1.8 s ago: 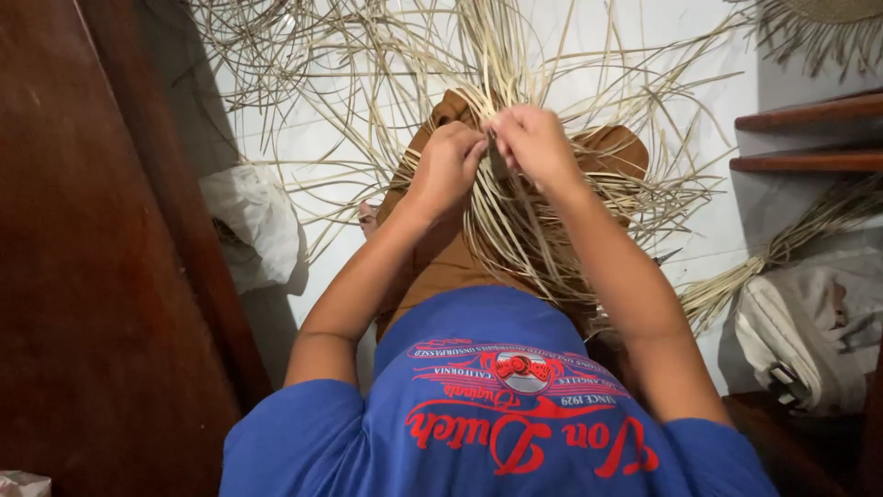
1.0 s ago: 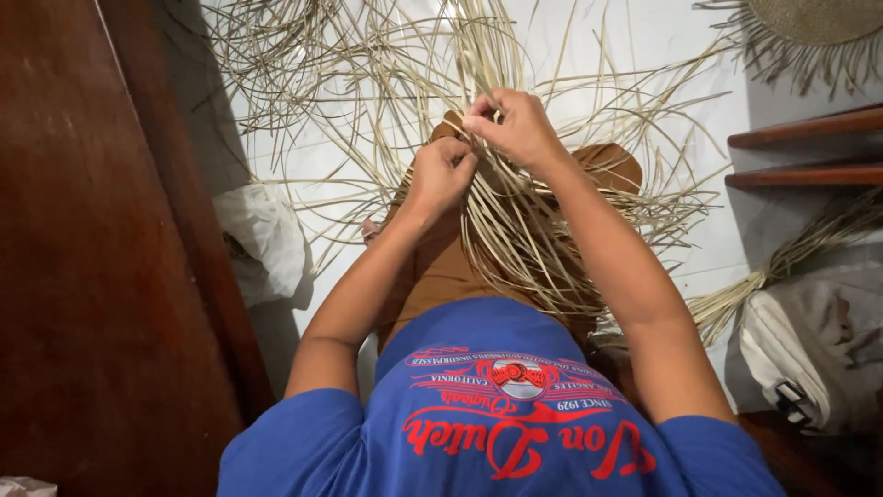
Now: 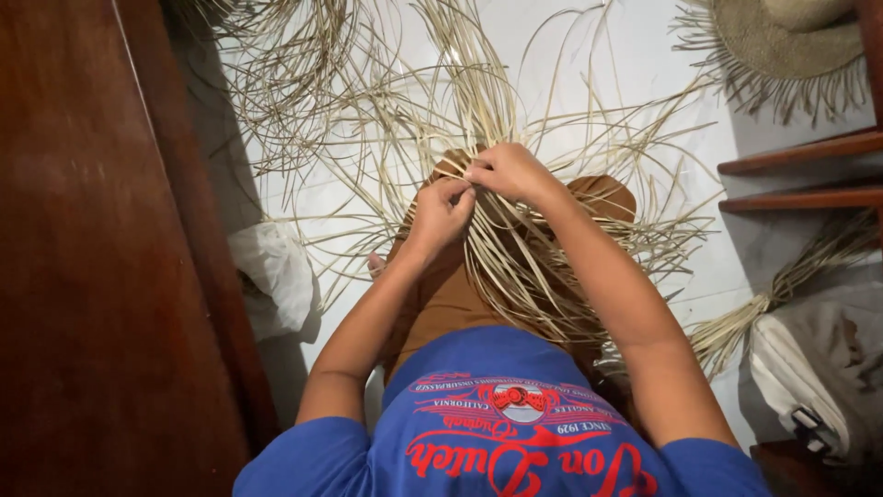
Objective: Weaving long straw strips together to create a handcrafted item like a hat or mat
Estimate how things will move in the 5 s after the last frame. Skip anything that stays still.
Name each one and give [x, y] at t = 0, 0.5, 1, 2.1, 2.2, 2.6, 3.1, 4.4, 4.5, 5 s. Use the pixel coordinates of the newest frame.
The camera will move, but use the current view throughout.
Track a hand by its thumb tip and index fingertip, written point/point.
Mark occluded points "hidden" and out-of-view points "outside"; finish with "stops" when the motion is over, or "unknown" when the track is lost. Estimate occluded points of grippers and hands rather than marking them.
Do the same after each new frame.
partly woven straw piece: [483, 196] [487, 189] [493, 183] [485, 193] [489, 195] [495, 186] [506, 193] [513, 192] [511, 193] [505, 196]
left hand: [473, 196]/[475, 194] [471, 191]/[474, 192] [471, 187]/[475, 185] [469, 181]/[470, 191] [475, 186]/[476, 192] [478, 186]/[473, 194] [484, 189]/[486, 203] [492, 185]/[482, 194] [491, 182]/[483, 186] [322, 88]/[344, 106]
right hand: [470, 178]/[478, 181] [485, 226]/[497, 212] [490, 204]/[506, 206] [484, 214]/[500, 203] [478, 204]/[484, 196] [493, 205]/[502, 211] [482, 129]/[478, 112] [485, 231]/[499, 198] [487, 239]/[491, 213] [500, 255]/[500, 216]

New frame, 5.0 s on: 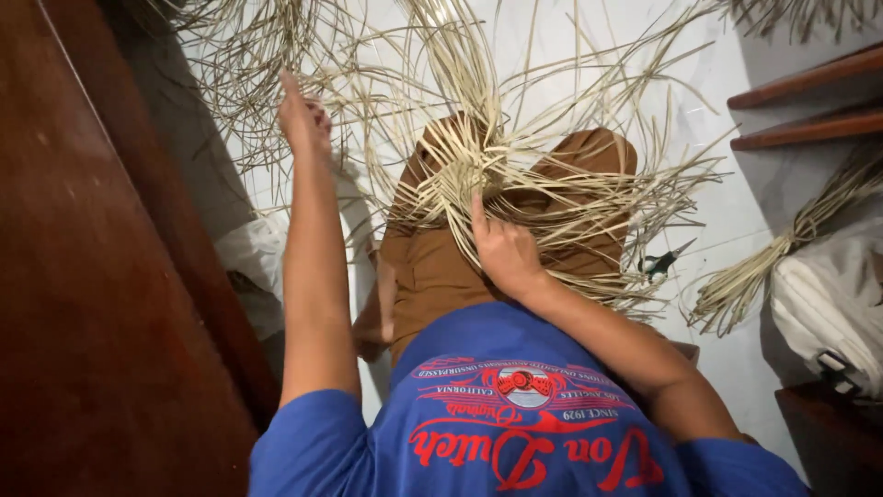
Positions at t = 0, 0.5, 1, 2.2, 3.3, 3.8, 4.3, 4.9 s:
partly woven straw piece: [466, 173] [471, 153] [482, 151] stops
tied bundle of straw strips: [782, 244] [782, 244] [779, 228] [830, 214] [832, 223] [798, 229] [797, 241] [797, 241]
black and teal scissors: [665, 261] [665, 261] [665, 261] [665, 261] [665, 261] [665, 261] [651, 267] [769, 223]
single long straw strip: hidden hidden hidden hidden [757, 223] hidden hidden [490, 259]
left hand: [281, 74]/[308, 89] [435, 162]/[422, 172] [398, 139]/[386, 122] [708, 244]/[719, 235] [714, 220]/[713, 227] [488, 139]/[495, 128] [517, 194]/[524, 183] [465, 186]/[467, 177]
right hand: [488, 229]/[482, 190] [542, 243]/[553, 205] [769, 237]/[764, 238] [837, 204]/[831, 193] [798, 228]/[796, 224] [754, 247]/[813, 227] [650, 256]/[666, 268] [766, 211]/[773, 210]

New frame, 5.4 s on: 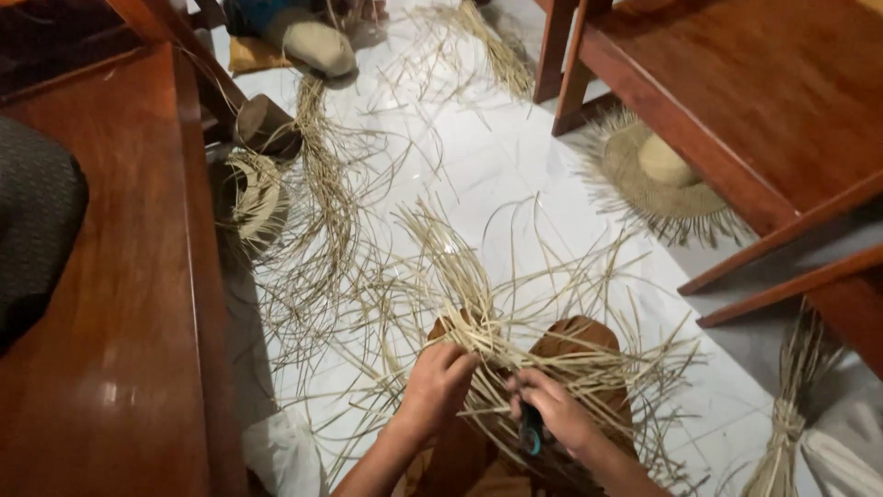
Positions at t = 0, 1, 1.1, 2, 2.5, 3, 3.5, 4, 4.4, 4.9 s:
black and teal scissors: [530, 418] [549, 344] [551, 336] [526, 389] [579, 359] [693, 341] [623, 356] [564, 368] [638, 335] [588, 357]
single long straw strip: [494, 366] [516, 374] [503, 367] [503, 374] [519, 373] [414, 432] [517, 363] [520, 359] [513, 332] [490, 343]
left hand: [471, 372]/[479, 359] [502, 391]/[500, 388] [495, 381]/[494, 375] [501, 378]/[501, 380] [487, 381]/[487, 379] [340, 318]/[354, 307] [511, 366]/[509, 366] [509, 364]/[508, 363] [418, 334]/[417, 332] [473, 350]/[471, 347]
right hand: [529, 391]/[510, 387] [551, 328]/[546, 335] [563, 312]/[553, 321] [510, 368]/[506, 395] [585, 358]/[578, 380] [741, 345]/[750, 355] [524, 365]/[527, 374] [543, 345]/[540, 374] [663, 330]/[664, 351] [559, 363]/[550, 354]

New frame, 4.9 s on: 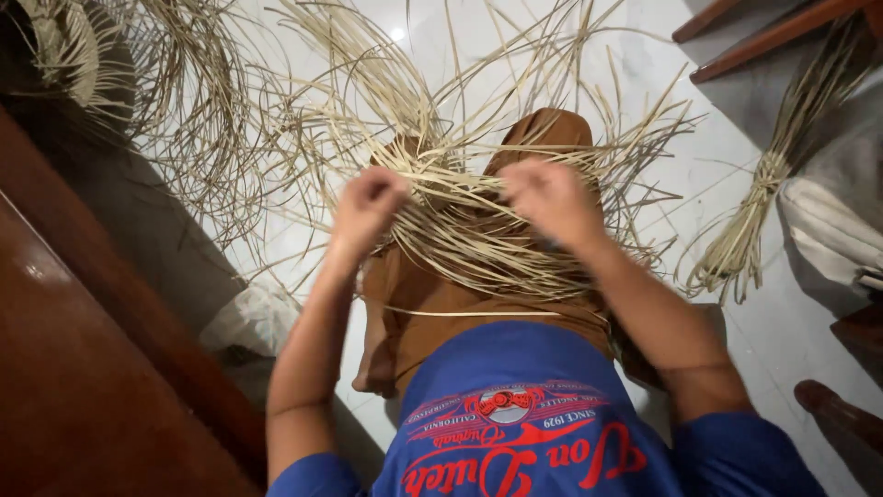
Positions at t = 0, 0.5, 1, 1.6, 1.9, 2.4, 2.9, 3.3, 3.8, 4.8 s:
black and teal scissors: [575, 211] [501, 233] [753, 149] [485, 255] [546, 224] [513, 240] [481, 255] [624, 195] [520, 255] [682, 170]
single long straw strip: [428, 177] [454, 187] [372, 311] [446, 213] [452, 187] [368, 297] [444, 199] [440, 159] [397, 268] [377, 288]
left hand: [408, 191]/[406, 187] [441, 199]/[439, 199] [252, 181]/[253, 181] [439, 220]/[437, 222] [392, 215]/[406, 203] [308, 187]/[310, 189] [447, 212]/[446, 208] [347, 197]/[347, 191] [351, 175]/[362, 188] [293, 196]/[297, 192]
right hand: [515, 185]/[502, 176] [478, 173]/[475, 200] [780, 72]/[786, 100] [460, 199]/[454, 229] [522, 163]/[525, 184] [653, 109]/[645, 129] [448, 192]/[450, 222] [631, 97]/[627, 146] [487, 207]/[476, 206] [763, 68]/[709, 97]

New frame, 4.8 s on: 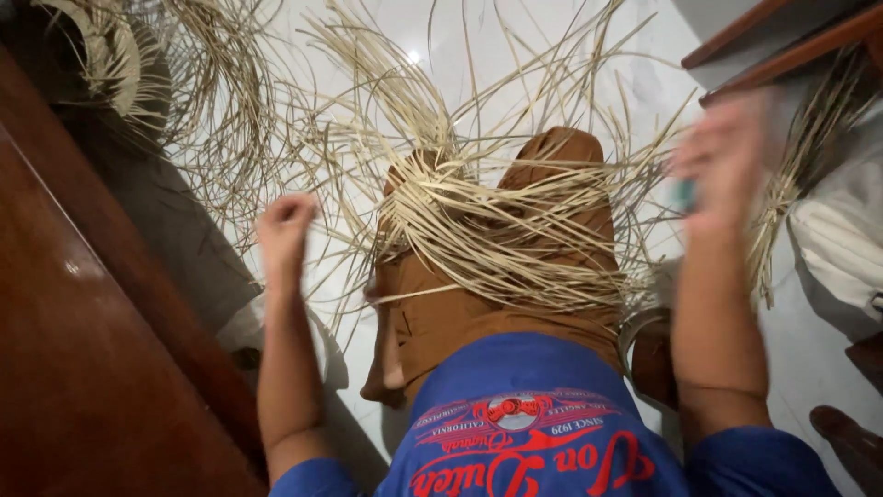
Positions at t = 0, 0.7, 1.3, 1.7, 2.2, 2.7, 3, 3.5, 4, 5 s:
black and teal scissors: [687, 191] [534, 245] [511, 251] [492, 255] [739, 183] [558, 219] [520, 245] [511, 235] [542, 219] [513, 235]
single long straw strip: [386, 298] [470, 202] [385, 291] [458, 206] [350, 175] [459, 168] [467, 191] [470, 178] [483, 157] [458, 168]
left hand: [310, 206]/[314, 202] [445, 217]/[441, 211] [299, 169]/[297, 168] [442, 217]/[455, 218] [223, 186]/[231, 181] [415, 175]/[425, 172] [468, 191]/[467, 170] [462, 178]/[461, 176] [460, 182]/[452, 182] [427, 159]/[426, 153]
right hand: [766, 96]/[713, 122] [512, 180]/[511, 213] [623, 141]/[600, 161] [473, 196]/[471, 229] [783, 103]/[762, 132] [503, 195]/[505, 169] [470, 204]/[480, 212] [480, 176]/[486, 191] [539, 144]/[527, 188] [492, 168]/[482, 186]

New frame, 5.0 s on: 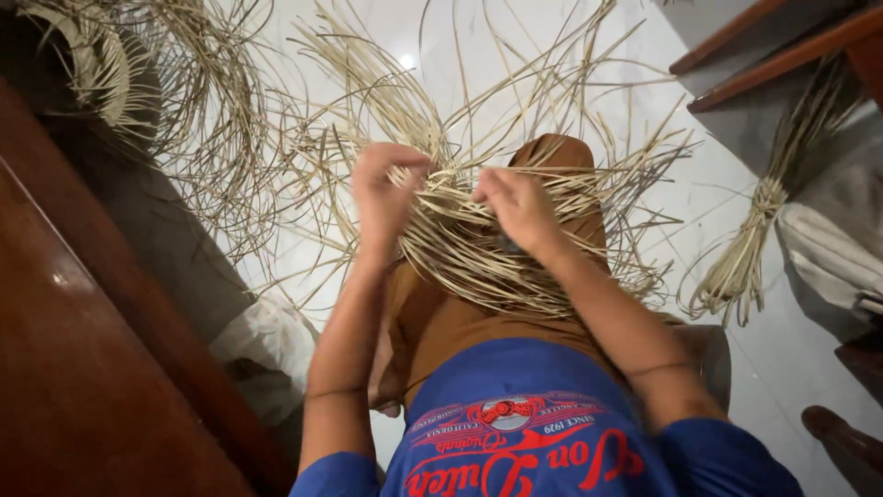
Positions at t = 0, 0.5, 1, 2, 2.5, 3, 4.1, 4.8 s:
black and teal scissors: [508, 237] [502, 228] [651, 155] [652, 156] [478, 247] [645, 163] [491, 236] hidden
single long straw strip: [453, 173] [470, 173] [478, 154] [480, 151] [445, 183] [461, 151] [464, 191] [473, 191]
left hand: [422, 163]/[420, 157] [456, 182]/[463, 182] [398, 168]/[409, 176] [400, 175]/[401, 177] [449, 199]/[449, 194] [365, 181]/[367, 177] [459, 197]/[459, 203] [471, 201]/[466, 194]
right hand: [486, 172]/[477, 190] [489, 168]/[485, 198] [667, 95]/[644, 116] [673, 96]/[652, 126] [452, 178]/[446, 210] [635, 102]/[638, 125] [471, 179]/[466, 208] [480, 188]/[478, 212]

